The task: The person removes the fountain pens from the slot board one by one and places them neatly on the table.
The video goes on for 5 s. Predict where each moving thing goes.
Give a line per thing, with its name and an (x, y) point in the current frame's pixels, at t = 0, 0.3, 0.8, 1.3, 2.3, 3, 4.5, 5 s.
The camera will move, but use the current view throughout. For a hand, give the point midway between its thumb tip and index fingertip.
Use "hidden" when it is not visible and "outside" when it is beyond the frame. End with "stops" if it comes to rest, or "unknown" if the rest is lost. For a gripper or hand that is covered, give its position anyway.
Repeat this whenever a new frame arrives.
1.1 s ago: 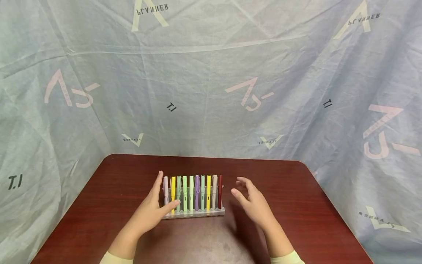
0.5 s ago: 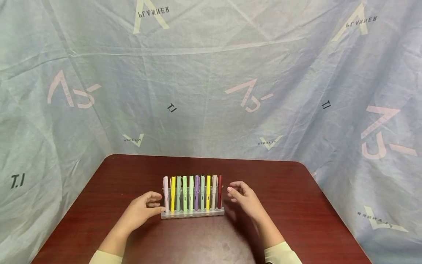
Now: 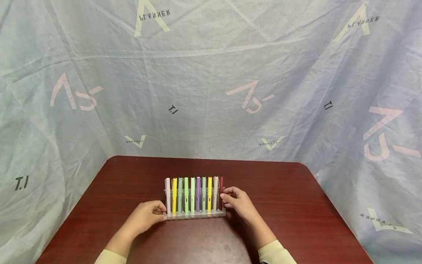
dark red fountain pen: (221, 194) (221, 193) (224, 189) (232, 194) (227, 207) stops
pale pink fountain pen: (216, 194) (216, 194) (216, 194) (216, 194) (216, 194) (216, 194) (218, 191) (230, 187)
right hand: (224, 194) (223, 195) (227, 189) (234, 192) (230, 206) (231, 205) (220, 193) (232, 187)

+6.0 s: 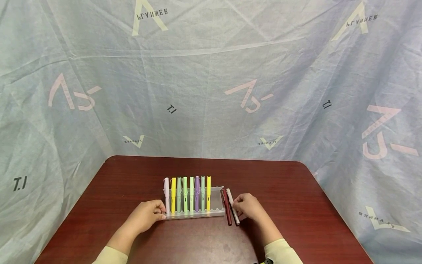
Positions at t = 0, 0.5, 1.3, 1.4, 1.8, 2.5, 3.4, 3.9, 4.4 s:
yellow fountain pen: (208, 194) (208, 194) (208, 194) (208, 194) (209, 194) (211, 191) (221, 194) (229, 194) (238, 201)
right hand: (235, 205) (234, 205) (223, 194) (219, 194) (211, 197) (214, 192) (223, 195) (230, 195) (239, 201)

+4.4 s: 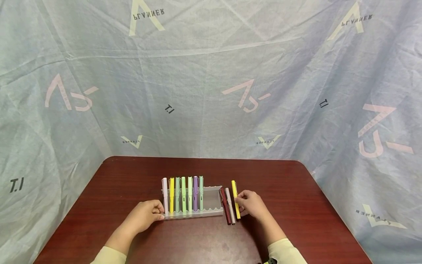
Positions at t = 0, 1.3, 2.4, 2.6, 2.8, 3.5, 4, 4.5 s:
sage green fountain pen: (201, 194) (201, 194) (201, 193) (202, 190) (203, 192) (215, 196) (222, 195) (235, 192)
right hand: (238, 200) (219, 193) (204, 195) (204, 192) (205, 193) (217, 197) (224, 196) (237, 192)

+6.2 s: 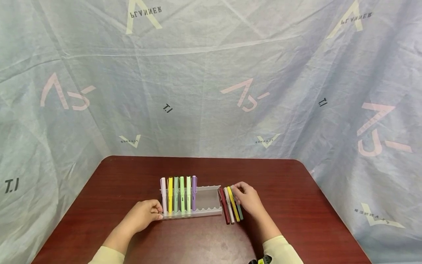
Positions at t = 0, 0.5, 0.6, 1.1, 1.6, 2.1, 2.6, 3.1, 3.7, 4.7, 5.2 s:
purple fountain pen: (194, 193) (194, 193) (194, 193) (194, 193) (194, 194) (195, 191) (199, 196) (206, 196) (215, 195) (231, 192) (244, 198)
right hand: (234, 189) (218, 193) (216, 193) (202, 197) (196, 199) (197, 194) (201, 198) (208, 198) (217, 197) (233, 193) (245, 198)

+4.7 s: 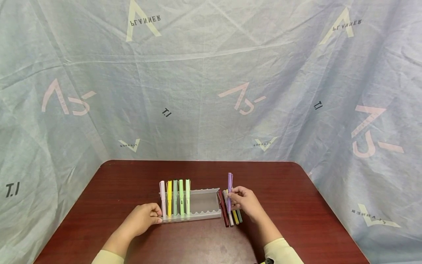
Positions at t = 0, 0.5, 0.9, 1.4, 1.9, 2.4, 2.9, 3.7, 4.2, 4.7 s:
purple fountain pen: (229, 193) (242, 199) (241, 203) (239, 203) (238, 203) (236, 199) stops
right hand: (231, 195) (244, 200) (244, 204) (244, 204) (243, 204) (243, 197) (211, 197) (188, 201) (188, 200) (191, 203)

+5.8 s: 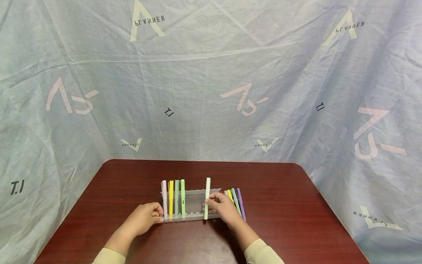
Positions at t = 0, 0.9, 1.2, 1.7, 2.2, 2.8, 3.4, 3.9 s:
pale mint fountain pen: (207, 198) (219, 198) (227, 196) (237, 197) (247, 199) (246, 203) stops
right hand: (207, 201) (220, 200) (228, 199) (238, 199) (247, 200) (248, 205) (248, 205) (249, 200)

